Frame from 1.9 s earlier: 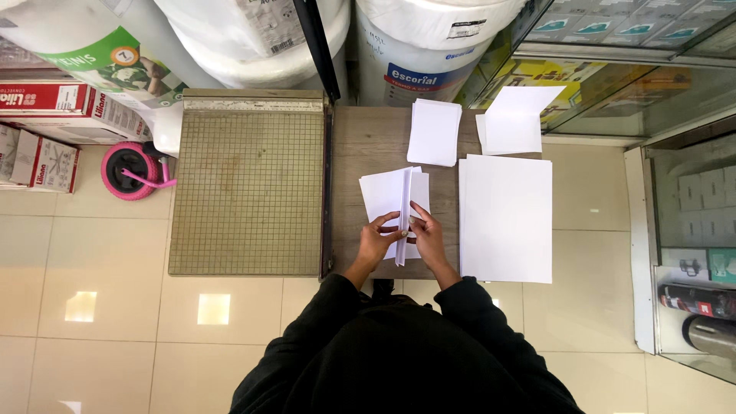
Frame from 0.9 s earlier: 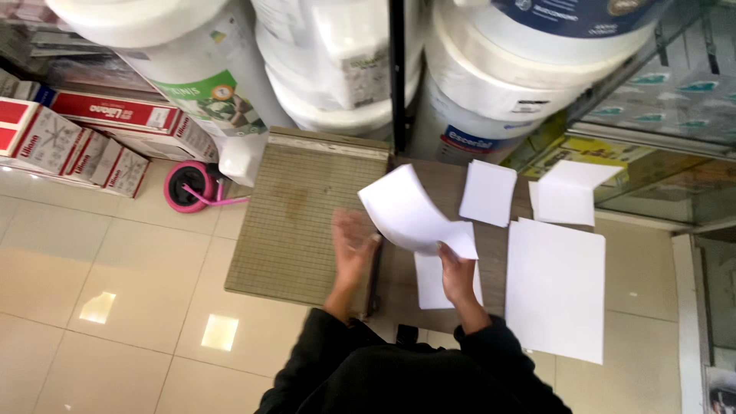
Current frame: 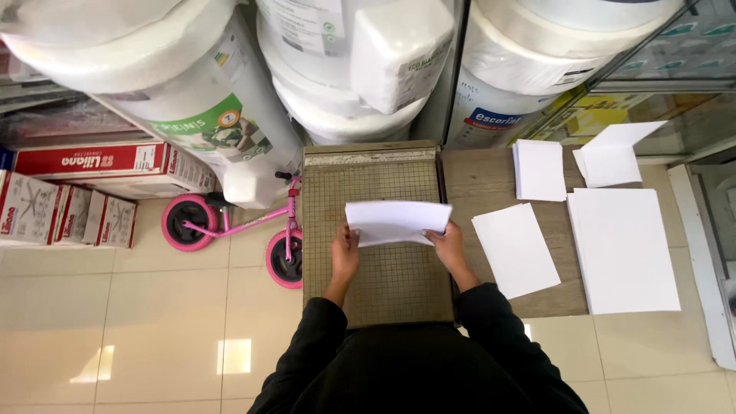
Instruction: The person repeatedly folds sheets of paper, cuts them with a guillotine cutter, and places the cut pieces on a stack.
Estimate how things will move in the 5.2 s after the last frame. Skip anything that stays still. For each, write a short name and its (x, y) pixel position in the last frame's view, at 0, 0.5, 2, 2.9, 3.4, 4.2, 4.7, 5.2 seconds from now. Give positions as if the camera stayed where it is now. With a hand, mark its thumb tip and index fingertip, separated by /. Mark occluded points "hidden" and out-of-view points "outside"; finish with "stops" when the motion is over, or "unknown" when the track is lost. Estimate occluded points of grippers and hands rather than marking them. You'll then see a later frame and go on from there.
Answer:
white paper sheets: (398, 221) (407, 208) (436, 192) (439, 194) stops
left hand: (356, 232)/(356, 221) (376, 216)/(364, 206) (403, 191)/(392, 173) (407, 191)/(396, 172) (412, 191)/(407, 172) (419, 212)/(410, 171) stops
right hand: (425, 231)/(430, 218) (463, 223)/(470, 213) (475, 204)/(479, 195) (476, 207)/(483, 194) stops

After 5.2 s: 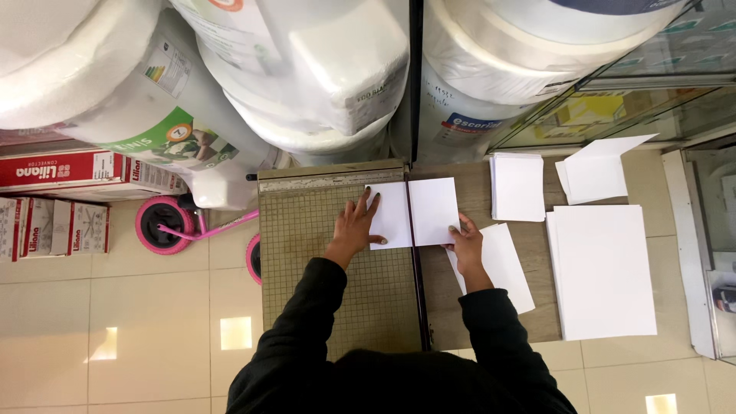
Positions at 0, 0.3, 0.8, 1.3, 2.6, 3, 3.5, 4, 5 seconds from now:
white paper sheets: (412, 213) (408, 215) (403, 215) (401, 221) (388, 219) (392, 217) (438, 211) (446, 199) (447, 199)
black guillotine cutter blade arm: (415, 78) (415, 78) (401, 13) (424, 327) (405, 53) (392, 81) stops
left hand: (384, 244)/(378, 197) (383, 240)/(377, 192) (379, 244)/(373, 194) (379, 253)/(373, 206) (381, 243)/(373, 195) (392, 243)/(381, 196) (450, 240)/(431, 207) (462, 237)/(447, 205) (469, 293)/(466, 280)
right hand: (452, 226)/(459, 213) (476, 160)/(487, 157) outside outside/(446, 411) outside (411, 225)/(418, 222) (455, 237)/(473, 230) (472, 296)/(512, 278) (489, 303)/(537, 285)

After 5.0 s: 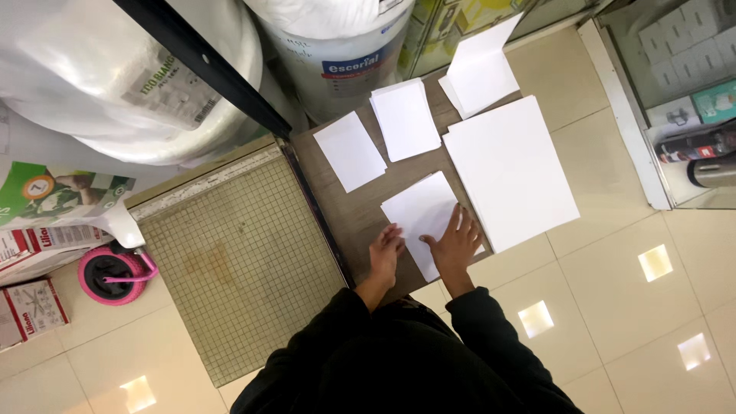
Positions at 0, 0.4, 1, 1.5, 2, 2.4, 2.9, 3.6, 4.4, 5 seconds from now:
white paper sheets: (430, 224) (432, 221) (427, 222) (426, 227) (426, 224) (429, 225) (427, 228) (246, 251) (226, 245) (226, 258)
left hand: (399, 237)/(395, 225) (420, 233)/(418, 232) (425, 232)/(418, 235) (430, 238)/(418, 240) (432, 236)/(420, 241) (437, 237)/(424, 240) (427, 229)/(416, 224) (225, 266)/(218, 258) (195, 272)/(181, 255) (149, 282)/(186, 265)
right hand: (422, 240)/(459, 206) (424, 248)/(427, 234) (454, 236)/(464, 230) (448, 238)/(469, 224) (453, 238)/(470, 224) (448, 245)/(449, 248) (445, 249)/(452, 227) (287, 240)/(301, 193) (268, 240)/(268, 222) (282, 210)/(265, 232)

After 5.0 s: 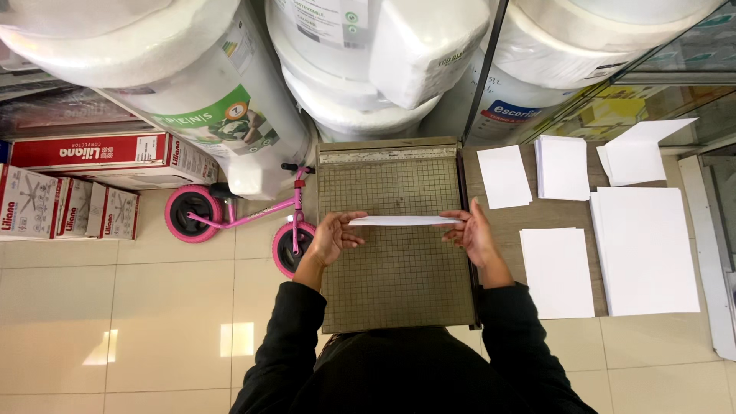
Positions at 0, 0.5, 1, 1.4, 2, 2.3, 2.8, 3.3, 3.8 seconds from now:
white paper sheets: (405, 221) (406, 213) (405, 230) (444, 195) (456, 186) (461, 186) (462, 186) (462, 182) (457, 180)
left hand: (340, 214)/(366, 214) (342, 210)/(366, 215) (377, 216)/(379, 215) (413, 192)/(416, 191) (414, 177)/(411, 169) (420, 180)/(417, 167) (431, 204)/(425, 166) (427, 203)/(423, 167) (427, 197)/(422, 161)
right hand: (475, 198)/(440, 213) (474, 193)/(447, 215) (496, 220)/(478, 228) (489, 202)/(488, 196) (498, 192)/(498, 182) (501, 191)/(502, 182) (501, 191)/(503, 182) (513, 160)/(517, 152) unknown

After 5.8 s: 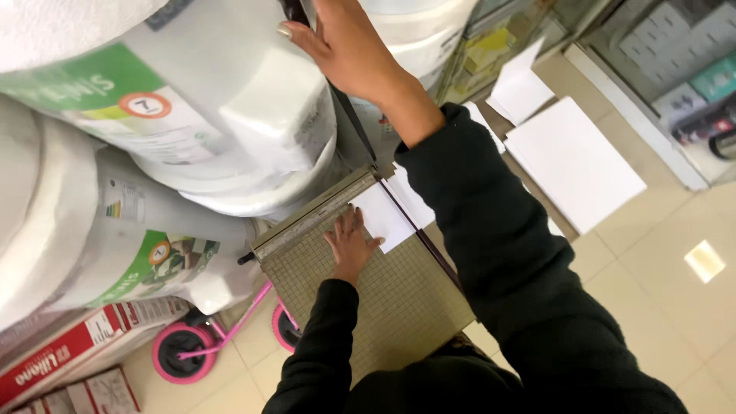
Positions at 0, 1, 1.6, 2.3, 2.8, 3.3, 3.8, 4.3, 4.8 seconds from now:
white paper sheets: (385, 215) (425, 193) (422, 180) (427, 184) (427, 176) stops
white paper sheets: (528, 210) (528, 210) (528, 210) (528, 210) (528, 210) (528, 210) (528, 210) (520, 226) (524, 232)
black guillotine cutter blade arm: (333, 86) (324, 110) stops
left hand: (382, 239)/(357, 209) (444, 190)/(412, 192) (421, 179)/(404, 193) (419, 148)/(408, 148) (415, 144)/(405, 139) (400, 173)/(385, 171) (416, 183)/(404, 173) (495, 238)/(493, 239) (519, 249)/(501, 253)
right hand: (281, 26)/outside (446, 189)/(451, 182) (445, 185)/(447, 160) (455, 200)/(442, 167) (446, 195)/(443, 171) (441, 200)/(441, 168) (476, 200)/(477, 181) (534, 249)/(559, 229) (541, 253)/(550, 243)

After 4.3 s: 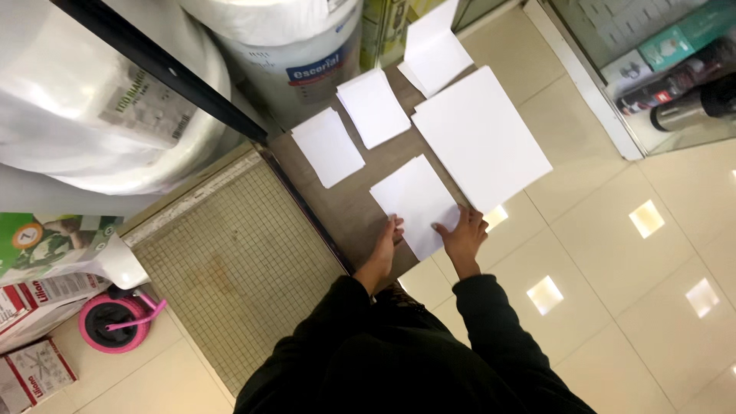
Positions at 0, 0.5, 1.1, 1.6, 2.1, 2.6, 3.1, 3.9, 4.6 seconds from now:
white paper sheets: (417, 206) (418, 215) (430, 211) (425, 212) (429, 213) (437, 211) (343, 284) (231, 341) (225, 324)
left hand: (392, 219)/(398, 217) (417, 229)/(405, 231) (427, 224)/(411, 227) (429, 225)/(412, 226) (429, 225)/(414, 226) (441, 214)/(423, 217) (338, 263)/(296, 231) (206, 338)/(202, 327) (202, 330)/(201, 318)
right hand: (436, 228)/(461, 208) (434, 235)/(443, 225) (444, 233)/(442, 233) (444, 227)/(460, 212) (449, 227)/(447, 223) (441, 212)/(452, 199) (390, 241)/(380, 244) (285, 283)/(267, 268) (284, 270)/(272, 254)

